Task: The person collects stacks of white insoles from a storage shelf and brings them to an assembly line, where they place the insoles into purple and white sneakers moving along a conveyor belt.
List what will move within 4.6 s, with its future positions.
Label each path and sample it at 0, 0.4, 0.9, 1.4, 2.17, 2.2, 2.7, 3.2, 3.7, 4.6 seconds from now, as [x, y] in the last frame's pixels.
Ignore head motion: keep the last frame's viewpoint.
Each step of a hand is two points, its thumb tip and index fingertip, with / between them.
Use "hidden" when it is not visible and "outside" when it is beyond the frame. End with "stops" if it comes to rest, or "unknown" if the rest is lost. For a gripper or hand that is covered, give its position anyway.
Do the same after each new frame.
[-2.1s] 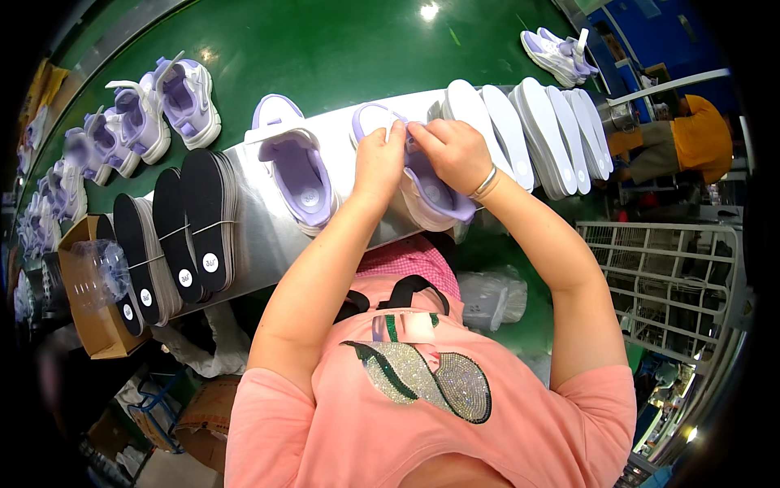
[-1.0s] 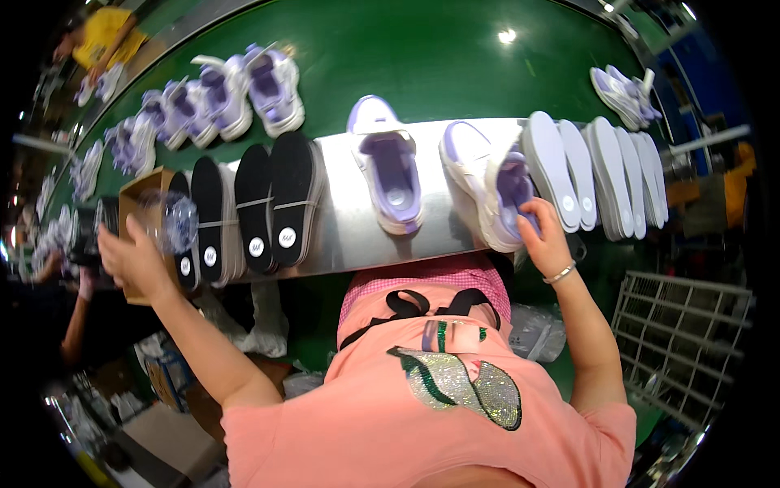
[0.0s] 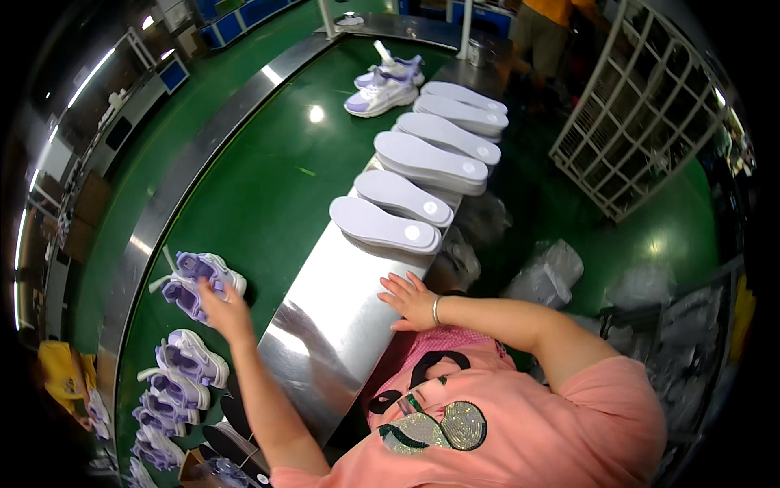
left hand: [226, 284]/[203, 278] [329, 314]/[312, 304] [387, 453]/[380, 453] [439, 449]/[432, 446] unknown
right hand: [395, 327]/[382, 293] [387, 324]/[371, 290] [398, 313]/[379, 281] [419, 316]/[394, 282] [405, 322]/[391, 290] [403, 322]/[390, 290] [566, 366]/[555, 369] [532, 458]/[527, 458] [521, 470]/[509, 472] [562, 348]/[555, 352]

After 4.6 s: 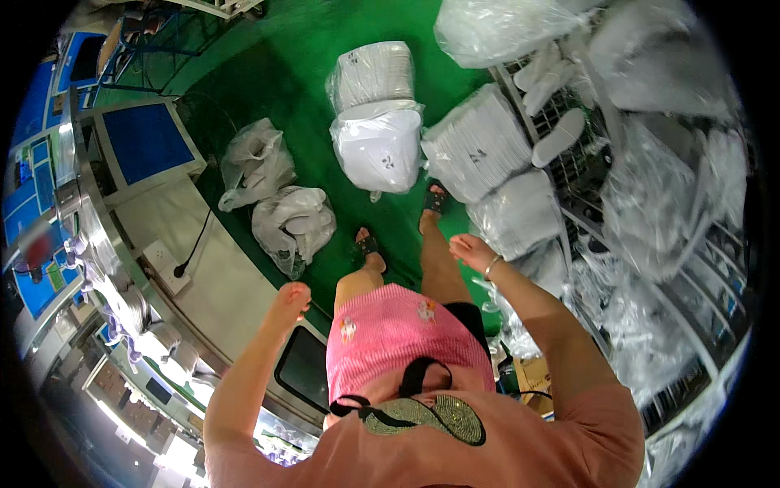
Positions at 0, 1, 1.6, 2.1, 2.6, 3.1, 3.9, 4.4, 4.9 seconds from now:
plastic bag of white insoles: [372, 76] [372, 76] [362, 79] [372, 96] [405, 102] [416, 102] stops
loose white insole: [558, 137] [558, 137] [558, 137] [558, 137] [558, 137] [558, 137] [554, 104] hidden hidden
small bundle of white insoles: [548, 85] [548, 85] [548, 85] [548, 85] [548, 85] [548, 85] [548, 85] [548, 85] [549, 106]
left hand: [309, 292]/[306, 290] [318, 151]/[323, 157] [307, 70]/[314, 77] [344, 71]/[356, 82] [351, 66]/[362, 77] [359, 102]/[348, 97] [396, 264]/[390, 255] stops
right hand: [451, 244]/[452, 246] [388, 178]/[405, 171] [407, 77]/[408, 85] [413, 113]/[404, 112] [419, 165]/[398, 153] [507, 153]/[512, 150] [565, 98]/[562, 96] [549, 88]/[571, 93] [562, 110]/[566, 112]

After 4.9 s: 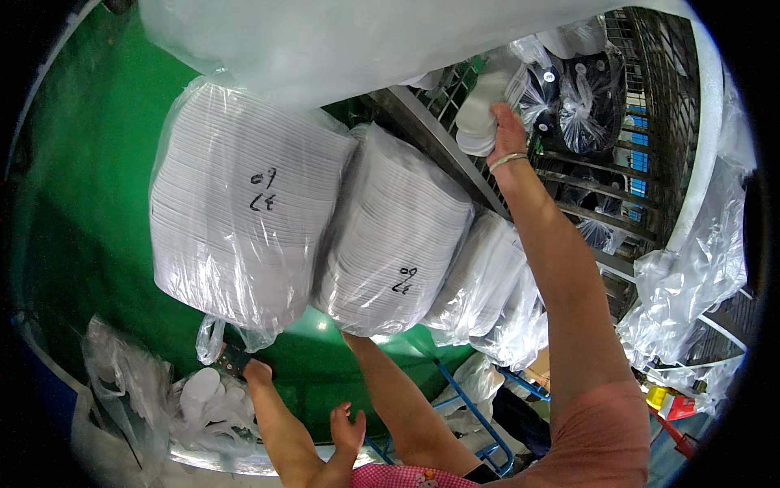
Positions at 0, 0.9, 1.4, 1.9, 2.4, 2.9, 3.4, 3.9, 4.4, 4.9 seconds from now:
left hand: [362, 414]/[348, 406] [321, 430]/[304, 419] [219, 481]/[199, 460] [341, 455]/[335, 453] [420, 455]/[415, 442] unknown
right hand: [495, 101]/[493, 99] [409, 329]/[407, 312] [472, 470]/[465, 465] [545, 425]/[538, 417] [542, 430]/[533, 425] unknown

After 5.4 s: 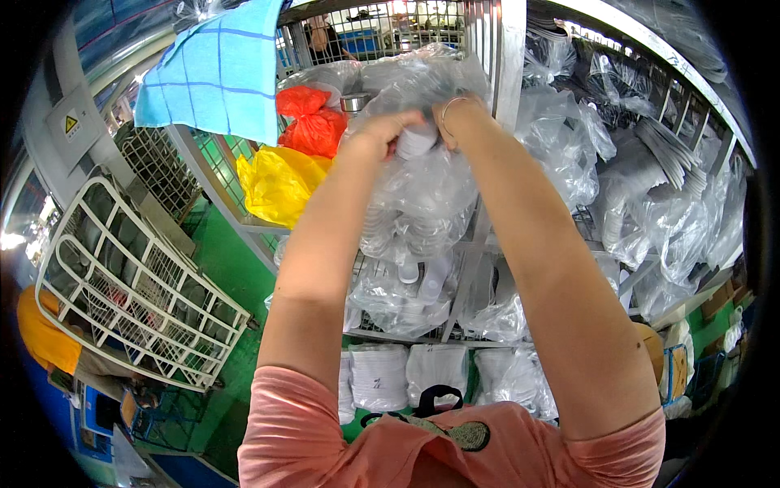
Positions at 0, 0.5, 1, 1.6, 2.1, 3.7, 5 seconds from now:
stack of white insoles: [416, 139] [361, 118] [259, 260] [253, 319] [253, 343] outside hidden
left hand: [426, 114]/[414, 124] [293, 131]/[318, 123] [208, 327]/[228, 291] [211, 374]/[227, 347] [213, 399]/[227, 373] outside unknown
right hand: [459, 149]/[459, 133] [463, 147]/[458, 122] [469, 144]/[466, 118] [465, 137]/[456, 126] [467, 138]/[457, 123] unknown

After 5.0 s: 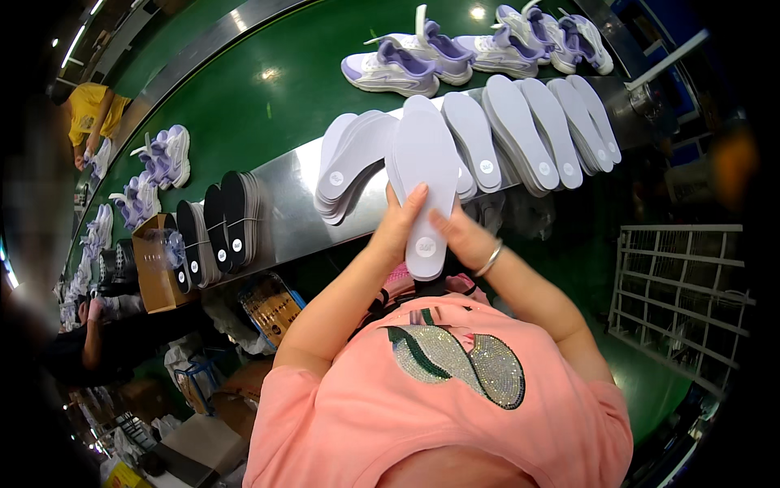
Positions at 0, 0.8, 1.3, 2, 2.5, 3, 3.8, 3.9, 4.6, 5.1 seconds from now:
stack of white insoles: [353, 161] [364, 159] [347, 142] [361, 137] [449, 120] [461, 143] hidden hidden hidden [413, 142]
stack of white insoles: [423, 181] [489, 138] [514, 140] stops
left hand: [415, 187]/[412, 170] [355, 175]/[334, 166] [336, 180]/[317, 142] [366, 142]/[357, 137] [451, 137]/[444, 146] [426, 128]/[432, 142] [541, 244]/[534, 239] [546, 252]/[539, 247] [563, 285]/[557, 274] [375, 192]/[372, 186]
right hand: [435, 203]/[431, 175] [489, 140]/[503, 124] [387, 167]/[402, 169] [384, 145]/[414, 116] [463, 180]/[471, 146] [492, 165]/[508, 143] unknown

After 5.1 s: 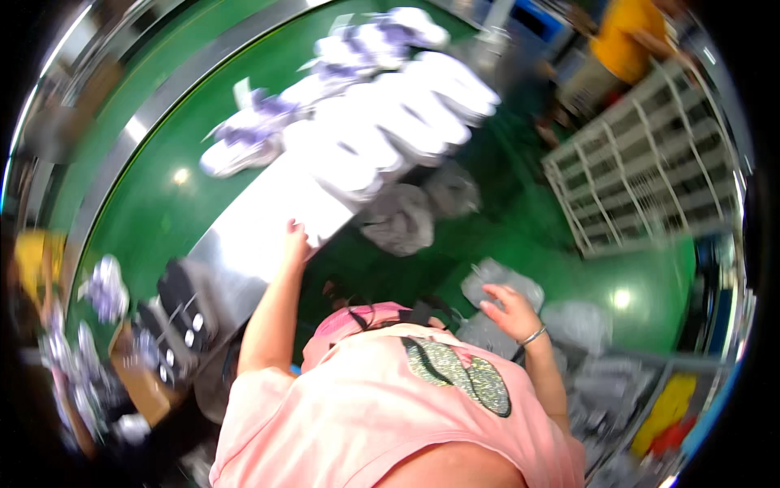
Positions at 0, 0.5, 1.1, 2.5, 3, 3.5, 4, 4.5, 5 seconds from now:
purple and white sneaker: [240, 151] [240, 151] [212, 184] [233, 223] [234, 224] [236, 222] [229, 222] [199, 230] [199, 230]
purple and white sneaker: [260, 116] [260, 116] [242, 146] [235, 185] [235, 185] [235, 185] [235, 185] [235, 185] [273, 190]
single white insole: hidden [299, 160] [293, 160] [227, 222] [236, 215] [238, 217] [240, 219] [209, 239] [209, 239]
single white insole: hidden [327, 135] [327, 135] [327, 135] [327, 135] [327, 135] [327, 135] [355, 126] [319, 181]
left hand: [303, 223]/[299, 221] [235, 190]/[225, 178] [250, 156]/[241, 156] [211, 212]/[212, 216] [227, 222]/[220, 208] [226, 220]/[220, 208] [224, 209]/[225, 207] [244, 184]/[210, 164] [255, 171]/[247, 175]
right hand: [485, 304]/[487, 288] [308, 181]/[309, 161] [315, 189]/[312, 161] [253, 232]/[249, 219] [253, 229]/[254, 228] [262, 227]/[258, 225] [261, 243]/[262, 233] [357, 134]/[369, 117] [303, 173]/[314, 185]

